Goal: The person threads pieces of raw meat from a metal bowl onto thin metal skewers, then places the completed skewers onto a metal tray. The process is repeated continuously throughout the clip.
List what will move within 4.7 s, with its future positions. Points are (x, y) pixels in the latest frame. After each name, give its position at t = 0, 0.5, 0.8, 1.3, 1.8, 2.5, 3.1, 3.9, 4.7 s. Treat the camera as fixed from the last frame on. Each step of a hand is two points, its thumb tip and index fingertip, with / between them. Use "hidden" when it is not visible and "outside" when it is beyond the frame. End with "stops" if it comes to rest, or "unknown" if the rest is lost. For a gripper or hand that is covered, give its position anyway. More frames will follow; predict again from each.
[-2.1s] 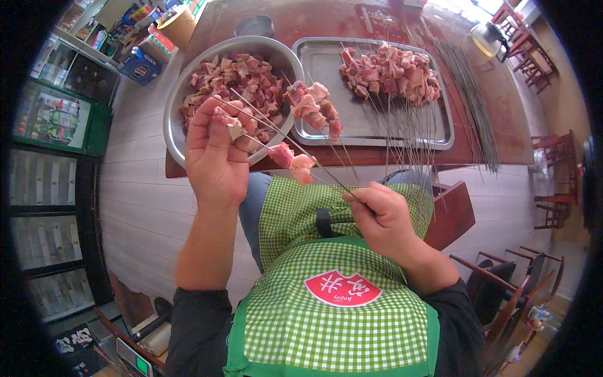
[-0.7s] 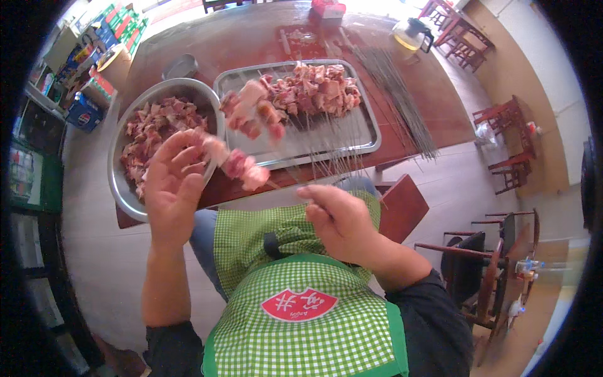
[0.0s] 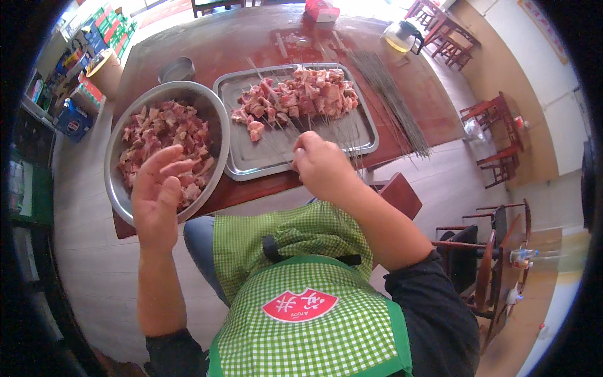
bunch of meat-loaded skewers: (269, 111) (256, 127) (256, 127) (256, 127) hidden hidden hidden hidden hidden
thin metal skewer: hidden hidden (241, 173) (225, 187) (228, 189) (229, 185) (232, 189) (225, 165) (219, 181)
thin metal skewer: hidden hidden (258, 157) (250, 167) (248, 170) (245, 171) (245, 172) (270, 167) (235, 167)
small red and white meat piece: hidden hidden hidden (150, 152) (156, 157) (154, 157) (169, 165) (232, 170) (225, 183)
left hand: (169, 174)/(168, 147) (169, 158)/(169, 154) (181, 169)/(181, 164) (138, 151)/(147, 142) (141, 156)/(153, 148) (135, 156)/(152, 150) (149, 163)/(166, 160) (143, 133)/(143, 124) (135, 150)/(138, 135)
right hand: (301, 150)/(303, 148) (346, 198)/(323, 188) (322, 226)/(309, 210) (308, 226)/(300, 222) (307, 227)/(303, 223) (309, 225)/(304, 222) (311, 226)/(305, 224) (304, 220)/(296, 213) (297, 221)/(291, 215)

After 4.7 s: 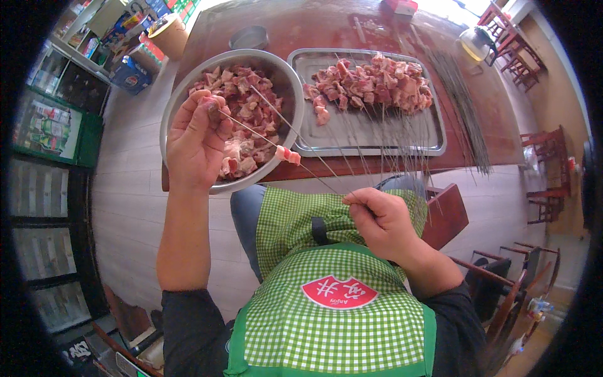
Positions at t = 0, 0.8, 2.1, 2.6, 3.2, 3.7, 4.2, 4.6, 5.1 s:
thin metal skewer: (283, 152) (282, 155) (284, 153) (290, 155) (288, 154) (318, 125) (350, 125) hidden hidden
small red and white meat piece: (288, 156) (287, 157) (290, 156) (295, 157) (290, 154) (316, 122) hidden hidden hidden
pink raw meat chunk: (213, 109) (266, 141) (269, 140) (274, 143) (269, 145) (298, 106) hidden hidden hidden
pink raw meat chunk: hidden hidden (208, 106) (221, 116) (253, 129) (283, 90) hidden hidden hidden
left hand: (199, 106)/(205, 93) (245, 139)/(262, 121) (198, 105)/(211, 102) (212, 113)/(220, 112) (252, 124)/(260, 124) (217, 116)/(224, 107) (184, 114)/(189, 104) (241, 109)/(244, 104) (220, 89)/(231, 86)
right hand: (353, 209)/(348, 202) (351, 210)/(347, 204) (352, 209)/(348, 202) (358, 208)/(353, 202) (354, 205)/(348, 198) (374, 191)/(367, 176) (431, 160)/(424, 147) (523, 210)/(526, 161) (439, 175)/(438, 160)

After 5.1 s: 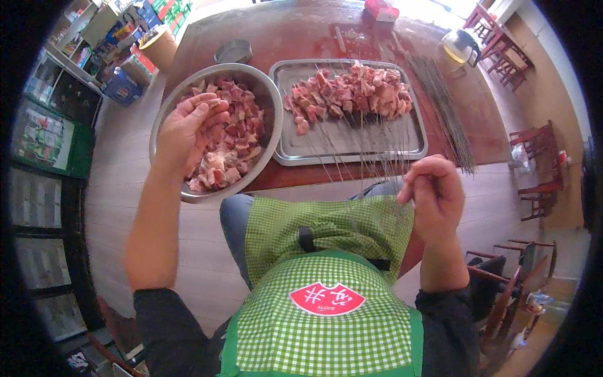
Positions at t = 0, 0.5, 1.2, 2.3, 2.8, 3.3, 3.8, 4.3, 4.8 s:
thin metal skewer: hidden (283, 168) (284, 170) (310, 152) (289, 159) (270, 164) (279, 168) stops
long fatty meat piece: (207, 107) (226, 121) (245, 136) (317, 155) (297, 165) (279, 171) (289, 176) stops
pink raw meat chunk: hidden hidden hidden hidden hidden (216, 125) (233, 129) (235, 133) (241, 143)
left hand: (204, 102)/(216, 99) (210, 121)/(228, 112) (227, 138)/(239, 124) (219, 109)/(226, 103) (230, 116)/(226, 108) (203, 116)/(206, 95) (221, 125)/(216, 91) (224, 126)/(216, 96) (233, 134)/(220, 97)
right hand: (417, 178)/(414, 162) (338, 211)/(334, 204) (335, 212)/(331, 205) (350, 199)/(344, 192) (335, 205)/(330, 197) (324, 206)/(318, 199) (332, 212)/(325, 205) stops

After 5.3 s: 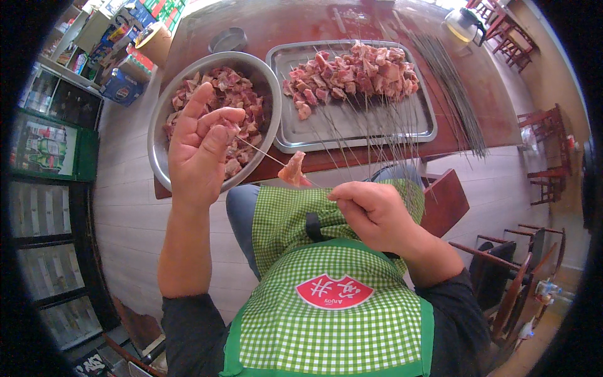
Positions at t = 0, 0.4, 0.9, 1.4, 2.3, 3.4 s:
thin metal skewer: (283, 164) (281, 165) (291, 156) (292, 149) (270, 154) (275, 159)
long fatty meat piece: (294, 170) (292, 170) (304, 164) (305, 158) (284, 163) (287, 164)
pink raw meat chunk: (229, 129) (240, 138) (282, 152) (288, 145) (267, 152) (270, 154)
pale fatty meat piece: hidden hidden hidden hidden (211, 111) (235, 124)
left hand: (220, 126)/(210, 88) (230, 134)/(219, 100) (279, 156)/(263, 111) (199, 121)/(199, 105) (200, 119)/(211, 102) (219, 133)/(237, 119)
right hand: (342, 205)/(335, 197) (338, 205)/(332, 197) (342, 198)/(333, 191) (346, 196)/(340, 188) (329, 197)/(322, 189) (333, 195)/(327, 187)

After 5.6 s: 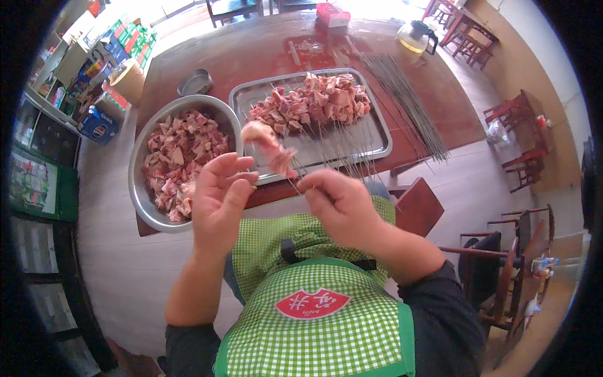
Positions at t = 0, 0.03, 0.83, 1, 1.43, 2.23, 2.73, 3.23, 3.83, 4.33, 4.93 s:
bunch of bare metal skewers: hidden hidden (401, 88) (402, 88) (409, 86) (416, 86) (386, 104) (331, 152) (371, 138) (346, 159) (310, 172)
pink raw meat chunk: (270, 148) (276, 136) hidden hidden hidden hidden hidden hidden hidden hidden hidden
left hand: (237, 178)/(238, 160) (235, 177)/(232, 157) (173, 178)/(175, 164) (173, 179)/(175, 164) (169, 178)/(172, 164) (169, 178)/(172, 165) (178, 176)/(179, 163) (180, 177)/(182, 163) (125, 154)/(128, 142) (188, 147)/(187, 140) (160, 145)/(165, 140)
right hand: (307, 194)/(303, 186) (310, 184)/(306, 176) (404, 112)/(412, 109) (405, 108)/(408, 108) (414, 96)/(416, 95) (419, 90)/(423, 90) (402, 142)/(403, 142) (378, 201)/(375, 195) (384, 206)/(384, 200) (362, 219)/(360, 211) (333, 240)/(341, 238)

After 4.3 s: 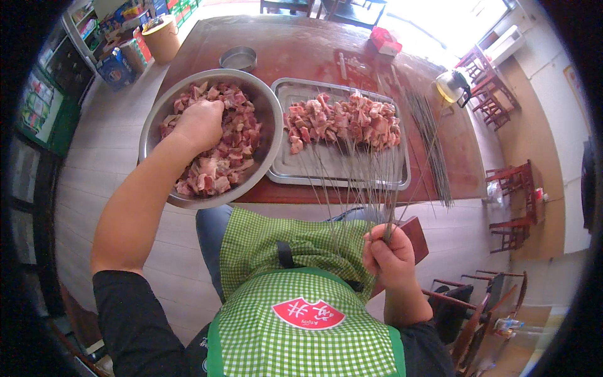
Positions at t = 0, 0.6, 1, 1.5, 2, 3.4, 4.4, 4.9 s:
bunch of bare metal skewers: (379, 184) (341, 186) (301, 186) (307, 188) (310, 191) (303, 190) (302, 191) (310, 195)
marbled raw meat chunk: hidden (202, 116) (215, 130) (223, 135) (231, 140) (235, 151) (240, 158) (247, 166)
left hand: (214, 121)/(215, 113) (191, 109)/(198, 105) (202, 121)/(208, 112) (212, 133)/(214, 115) (219, 138)/(221, 118) (212, 137)/(227, 110) (211, 138)/(232, 131) (222, 143)/(246, 139)
right hand: (373, 242)/(372, 234) (339, 255)/(347, 255) (325, 246)/(326, 243) (327, 245)/(330, 243) (322, 248)/(322, 243) stops

